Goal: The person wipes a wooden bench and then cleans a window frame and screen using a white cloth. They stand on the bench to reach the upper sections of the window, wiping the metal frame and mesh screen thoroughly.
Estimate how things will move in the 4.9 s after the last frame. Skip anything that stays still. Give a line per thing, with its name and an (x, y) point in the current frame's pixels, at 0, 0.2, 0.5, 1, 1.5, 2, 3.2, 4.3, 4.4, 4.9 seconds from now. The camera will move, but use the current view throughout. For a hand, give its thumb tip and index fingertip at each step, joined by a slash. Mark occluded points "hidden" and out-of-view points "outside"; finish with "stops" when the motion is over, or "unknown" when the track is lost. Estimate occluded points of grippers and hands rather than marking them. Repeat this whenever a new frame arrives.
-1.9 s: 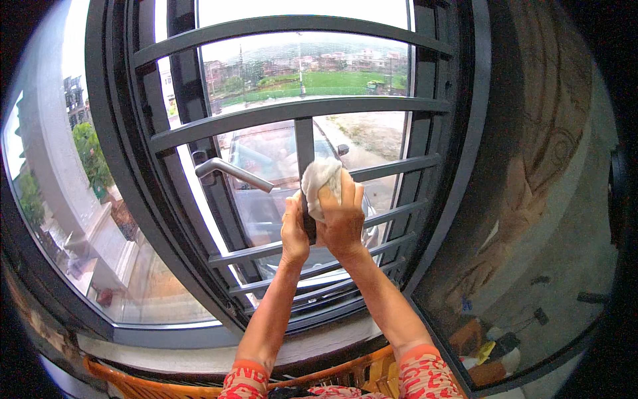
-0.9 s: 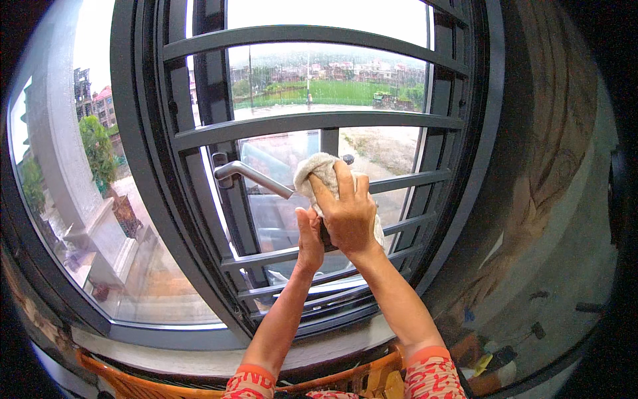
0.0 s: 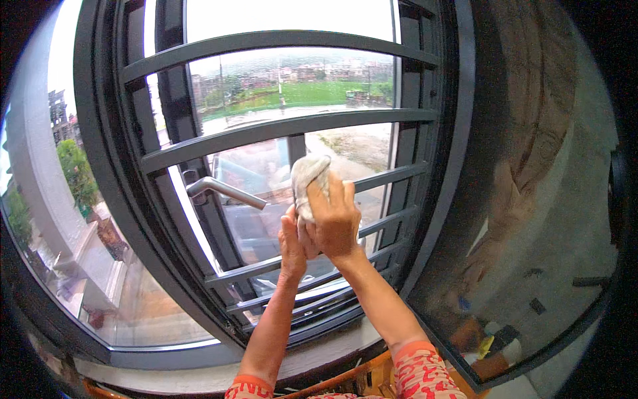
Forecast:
white cloth: (310, 183) (321, 189) (383, 176) (302, 115) (394, 116) (396, 116) (337, 114) (329, 110) (312, 109) (318, 113)
left hand: (280, 216)/(302, 201) (292, 216)/(302, 203) (308, 213)/(309, 202) (304, 214)/(304, 205) (303, 215)/(302, 204) (300, 214)/(300, 205) (305, 215)/(303, 203) (310, 214)/(307, 202) (311, 213)/(308, 202) (247, 269)/(206, 270)
right hand: (310, 208)/(310, 179) (330, 215)/(327, 187) (380, 195)/(384, 172) (315, 150)/(308, 111) (389, 132)/(398, 105) (394, 136)/(403, 110) (349, 142)/(345, 104) (341, 135)/(338, 112) (321, 138)/(321, 114) (320, 130)/(315, 110)

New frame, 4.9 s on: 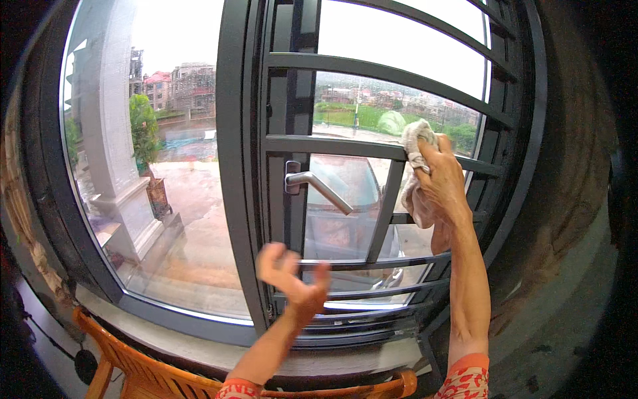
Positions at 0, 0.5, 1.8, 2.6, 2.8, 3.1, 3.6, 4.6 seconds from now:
white cloth: (417, 148) (309, 130) (277, 148) (267, 149) (274, 180) (294, 200) (298, 132) (391, 117)
left hand: (324, 260)/(292, 249) (264, 233)/(228, 211) (261, 233)/(228, 211) (252, 232)/(228, 213) (251, 232)/(227, 213) (254, 232)/(229, 211) (255, 233)/(230, 212) (251, 233)/(224, 215)
right hand: (415, 162)/(415, 145) (321, 160)/(314, 136) (270, 189)/(274, 154) (253, 185)/(265, 149) (262, 212)/(270, 185) (289, 218)/(291, 200) (312, 157)/(302, 138) (381, 147)/(387, 118)

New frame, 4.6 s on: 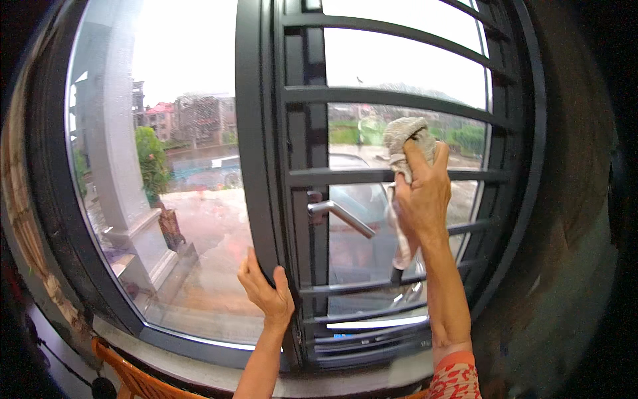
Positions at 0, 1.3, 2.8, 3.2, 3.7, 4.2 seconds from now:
white cloth: (407, 143) (337, 86) (498, 129) (504, 139) (461, 120) (380, 95)
left hand: (280, 265)/(252, 250) (278, 270)/(248, 255) (246, 273)/(223, 259) (248, 273)/(224, 260) (272, 271)/(241, 255) (278, 270)/(248, 253)
right hand: (399, 172)/(403, 144) (349, 109)/(348, 90) (495, 126)/(499, 115) (504, 129)/(504, 119) (460, 111)/(459, 94) (383, 106)/(380, 86)

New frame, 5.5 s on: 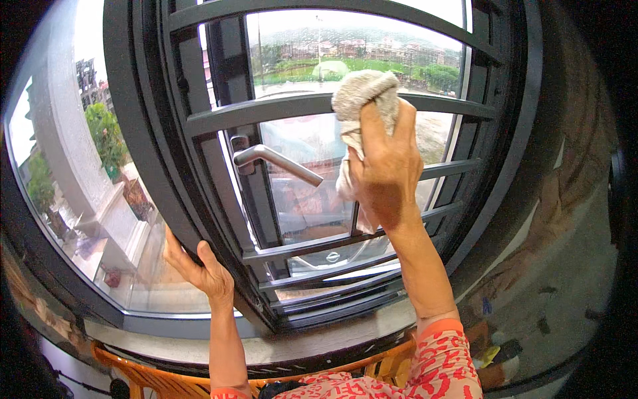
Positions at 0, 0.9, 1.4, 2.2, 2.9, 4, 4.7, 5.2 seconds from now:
white cloth: (361, 105) (369, 195) (243, 228) (332, 236) (288, 251) (379, 219) (449, 219) (429, 244)
left hand: (199, 242)/(167, 226) (208, 238)/(172, 222) (208, 235)/(171, 221) (210, 235)/(172, 220) (210, 235)/(173, 219) (201, 234)/(167, 220) (220, 273)/(185, 269) (213, 274)/(180, 270)
right hand: (356, 137)/(361, 104) (363, 218)/(361, 196) (257, 246)/(244, 233) (337, 257)/(333, 235) (287, 271)/(285, 257) (372, 239)/(378, 216) (439, 228)/(453, 215) (423, 251)/(433, 236)

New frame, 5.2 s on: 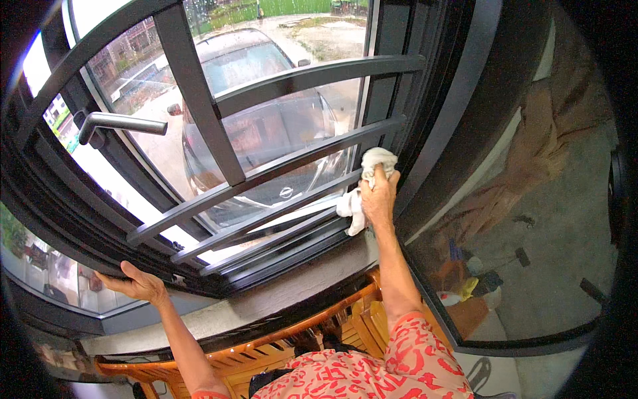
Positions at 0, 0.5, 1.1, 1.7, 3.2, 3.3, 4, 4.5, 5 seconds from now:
white cloth: (371, 172) (352, 180) (293, 203) (309, 191) (180, 251) (178, 251) (289, 203) (319, 198) (374, 174)
left hand: (121, 263)/(97, 269) (121, 261)/(96, 267) (131, 258)/(100, 262) (137, 259)/(103, 263) (134, 271)/(104, 261) (134, 271)/(105, 261) (133, 267)/(105, 258) (125, 269)/(99, 263) (119, 273)/(95, 270)
right hand: (363, 181)/(375, 162) (349, 189)/(356, 173) (292, 224)/(290, 203) (310, 210)/(308, 189) (195, 260)/(188, 253) (186, 264)/(179, 257) (289, 216)/(290, 206) (311, 200)/(328, 191) (363, 171)/(382, 168)

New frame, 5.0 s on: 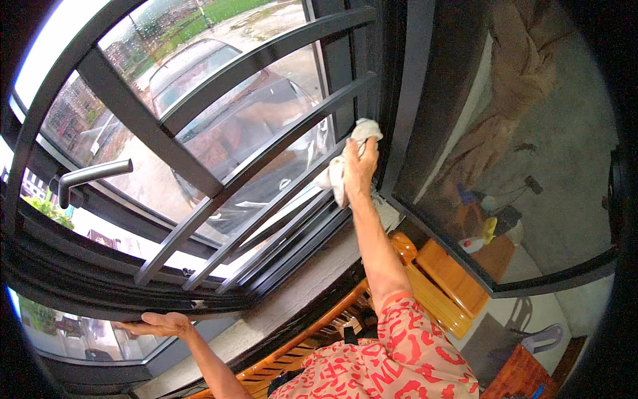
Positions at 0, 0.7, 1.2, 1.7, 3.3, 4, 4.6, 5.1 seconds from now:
white cloth: (359, 142) (362, 158) (325, 192) (337, 184) (245, 266) (236, 265) (284, 233) (279, 265)
left hand: (141, 316)/(118, 320) (137, 321)/(116, 325) (140, 317)/(116, 319) (141, 316)/(117, 321) (226, 309)/(208, 309) (184, 291)/(149, 292) (184, 292)/(151, 293) (180, 295)/(152, 295)
right hand: (347, 142)/(365, 134) (354, 163)/(364, 159) (319, 203)/(324, 189) (336, 195)/(335, 181) (243, 275)/(246, 268) (236, 277)/(236, 270) (275, 238)/(283, 229) (291, 251)/(300, 243)

